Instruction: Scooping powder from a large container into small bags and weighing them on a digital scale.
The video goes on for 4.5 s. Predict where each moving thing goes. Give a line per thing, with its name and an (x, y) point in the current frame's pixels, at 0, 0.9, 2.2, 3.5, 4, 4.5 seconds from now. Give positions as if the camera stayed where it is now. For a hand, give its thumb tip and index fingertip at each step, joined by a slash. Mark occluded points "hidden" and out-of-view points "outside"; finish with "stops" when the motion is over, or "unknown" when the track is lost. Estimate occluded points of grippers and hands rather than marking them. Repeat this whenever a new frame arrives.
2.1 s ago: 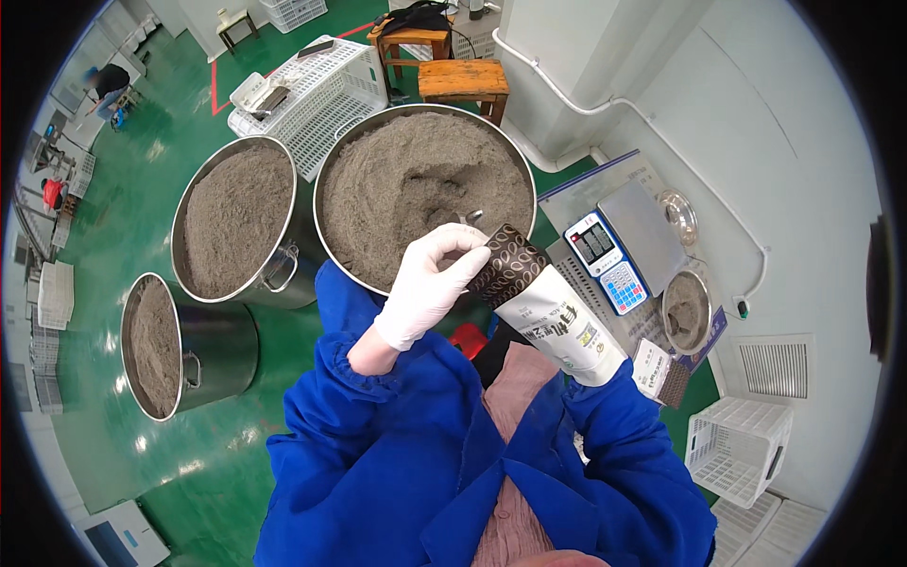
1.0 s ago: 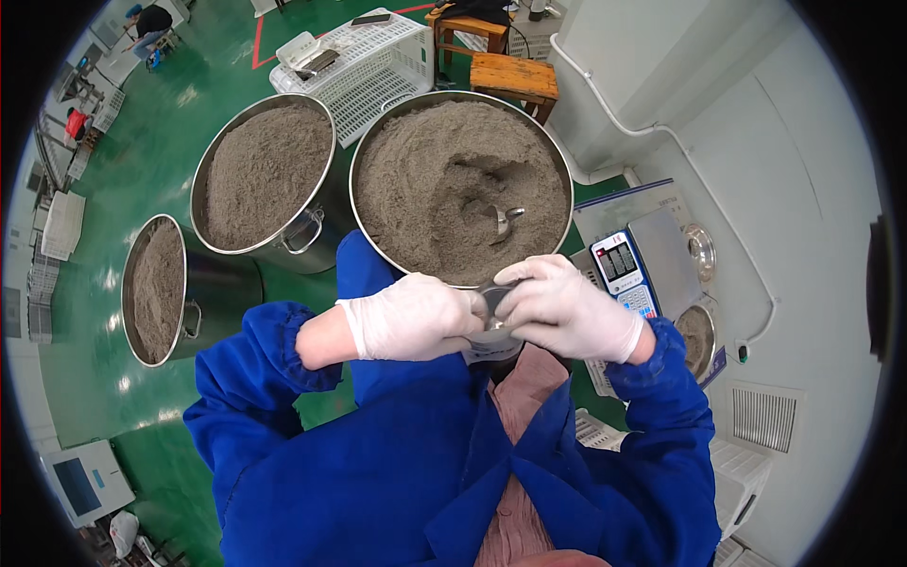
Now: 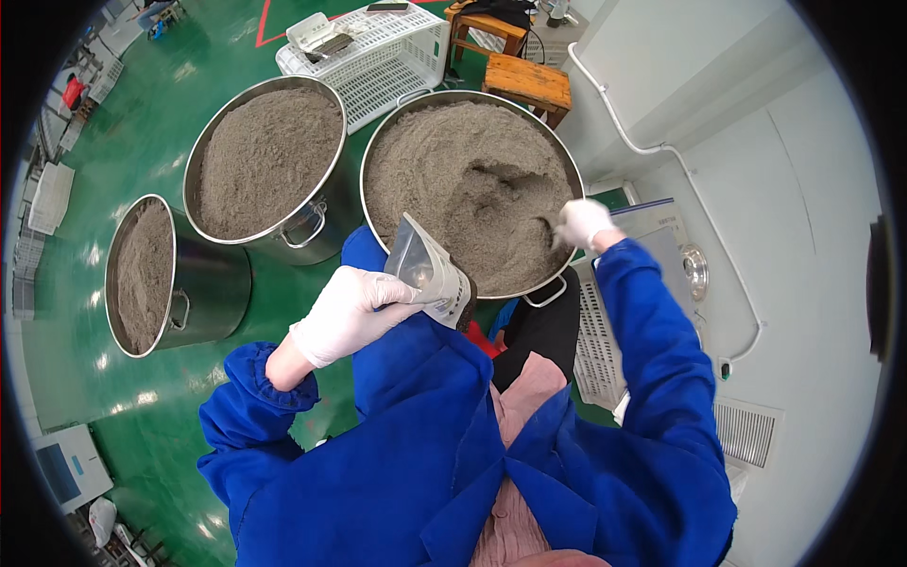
white and brown printed pouch: (431, 278) (504, 209) (488, 180) (513, 152) (544, 221) (660, 247)
metal scoop: (547, 234) (571, 125) (608, 138) (522, 249) (535, 244) (535, 244)
left hand: (415, 312)/(417, 300) (524, 189)/(524, 183) (494, 180)/(489, 173) (512, 168)/(509, 163) (524, 229)/(525, 221) (558, 167)/(570, 126)
right hand: (557, 232)/(565, 228) (605, 105)/(615, 102) (658, 130)/(648, 135) (532, 234)/(536, 231) (637, 148)/(625, 131) (701, 256)/(698, 253)

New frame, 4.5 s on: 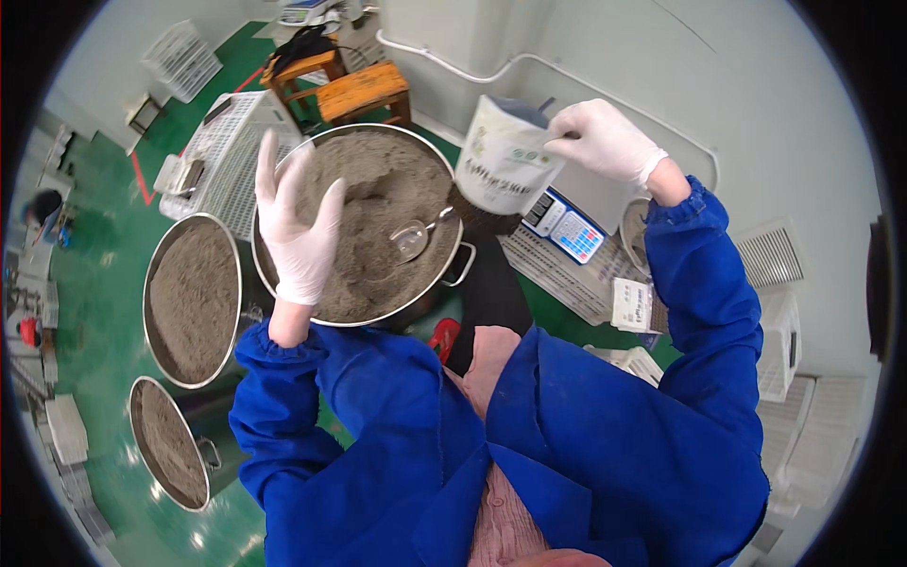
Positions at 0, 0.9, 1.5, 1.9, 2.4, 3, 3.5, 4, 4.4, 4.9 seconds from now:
white and brown printed pouch: (503, 167) (605, 155) stops
metal scoop: (415, 238) (415, 238) (409, 240) (392, 251) (392, 242) (458, 194) (652, 133) (647, 127) (645, 125) (569, 146)
left hand: (340, 184)/(315, 150) (377, 283)/(349, 257) (380, 283)/(360, 260) (380, 284)/(363, 262) (384, 279)/(366, 256) (382, 284)/(367, 264) (378, 288)/(361, 263) unknown
right hand: (554, 143)/(555, 141) (551, 181)/(552, 158) (445, 216)/(454, 211) (424, 233)/(437, 225) (422, 226)/(427, 224) (520, 192)/(509, 194) (691, 152)/(683, 152) (670, 119)/(672, 126) (667, 120)/(676, 125) (621, 149)/(613, 154)

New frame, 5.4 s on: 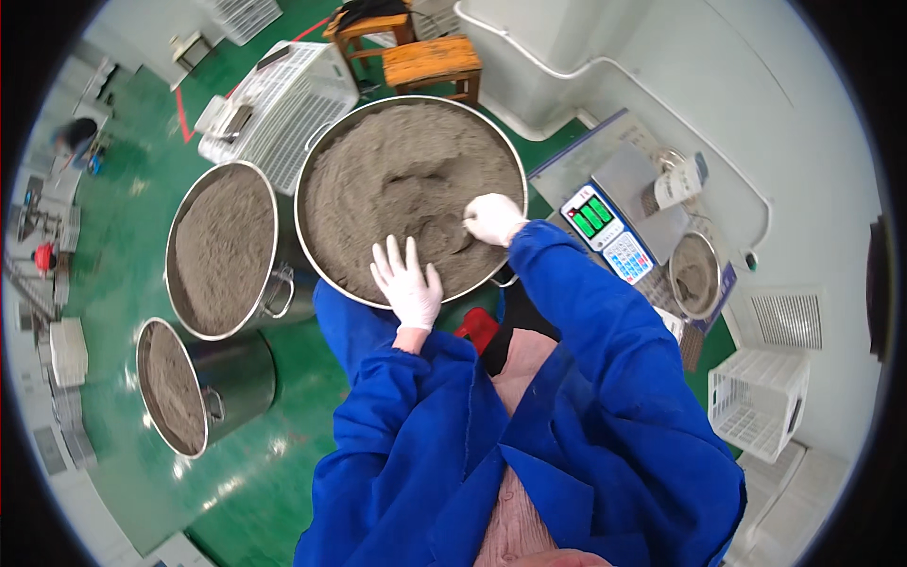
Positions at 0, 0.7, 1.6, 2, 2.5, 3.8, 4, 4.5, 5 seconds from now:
white and brown printed pouch: (673, 186) (673, 186) (673, 186) (673, 186) (673, 186) (635, 152) (668, 182) (685, 172) (667, 153)
metal scoop: (456, 238) (643, 185) (724, 169) (667, 165) (459, 237) (465, 231) stops
right hand: (468, 224)/(470, 222) (692, 205)/(679, 199) (749, 169)/(748, 169) (717, 181)/(706, 179) (471, 225)/(475, 223) (623, 164)/(626, 173) (660, 200)/(665, 208) (677, 182)/(680, 194) (661, 168)/(666, 176)

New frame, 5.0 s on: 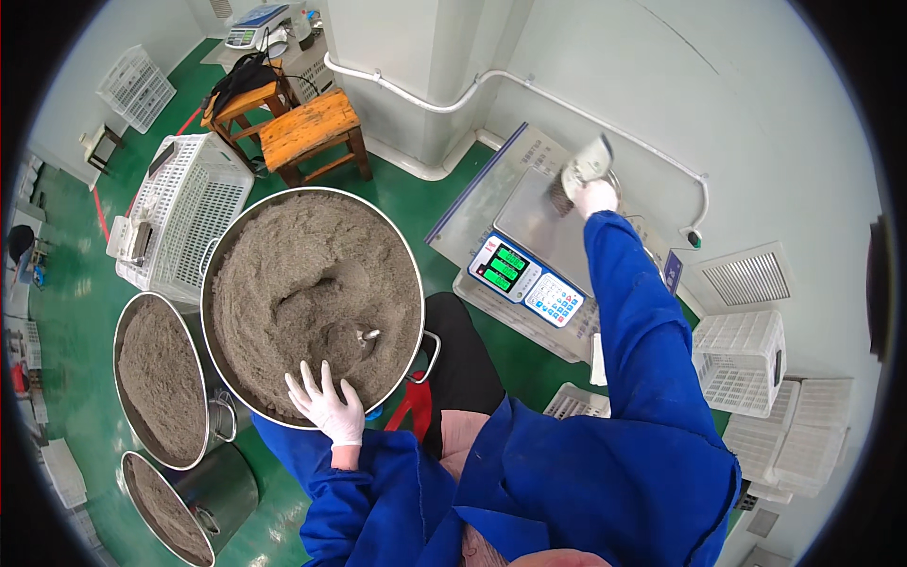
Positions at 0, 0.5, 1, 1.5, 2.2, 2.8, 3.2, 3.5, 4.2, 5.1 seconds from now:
white and brown printed pouch: (582, 173) (627, 276) (573, 366) (526, 418) (529, 403) (536, 418) (529, 409) (518, 425) (506, 421) (526, 426)
left hand: (342, 384)/(324, 363) (425, 357)/(403, 320) (493, 371)/(518, 358) (451, 374)/(462, 353) (467, 389)/(464, 392) (489, 426)/(490, 426) (489, 420)/(496, 406) (473, 422)/(498, 417) (471, 421)/(480, 415) (473, 402)/(488, 399)
right hand: (579, 185)/(586, 191) (603, 297)/(605, 298) (526, 351)/(527, 358) (499, 397)/(515, 380) (617, 374)/(636, 356) (570, 414)/(572, 402) (569, 409)/(574, 394) (556, 424)/(553, 412) (566, 423)/(569, 416) (576, 448)/(579, 444)

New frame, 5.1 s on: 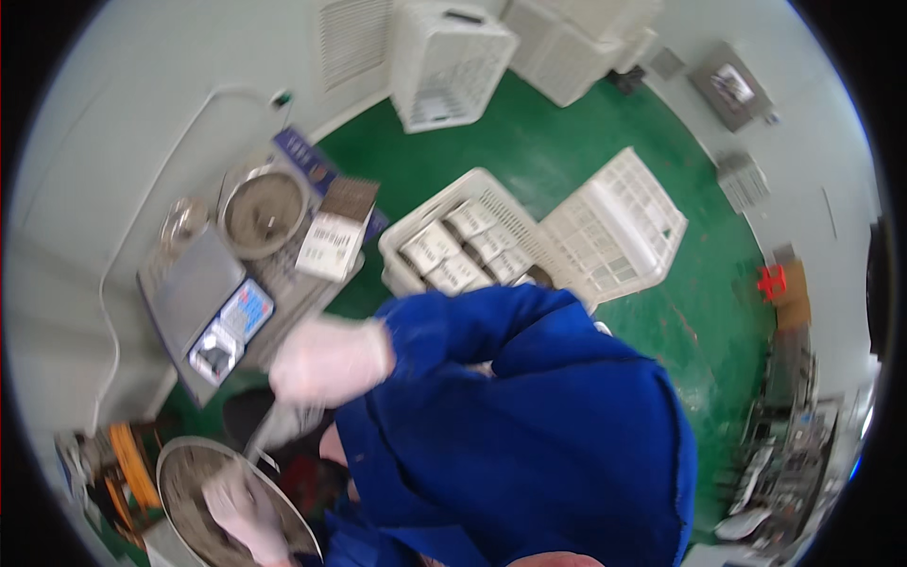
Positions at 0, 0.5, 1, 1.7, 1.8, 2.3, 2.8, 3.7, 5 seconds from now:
white and brown printed pouch: (288, 422) (438, 197) (501, 268) (501, 268) (501, 268) (501, 268) (530, 246) (471, 286) hidden
left hand: (242, 472)/(237, 463) (254, 470)/(250, 465) (263, 462)/(261, 458) (273, 459)/(269, 451) (274, 461)/(270, 454) (280, 457)/(277, 453) (285, 429)/(281, 422) (286, 453)/(282, 449) (298, 459)/(293, 457)
right hand: (303, 392)/(304, 384) (440, 193)/(449, 196) (504, 302)/(513, 288) (488, 307)/(485, 303) (482, 305)/(479, 301) (497, 289)/(486, 287) (543, 275)/(544, 282) (473, 287)/(470, 272) (331, 272)/(327, 239)

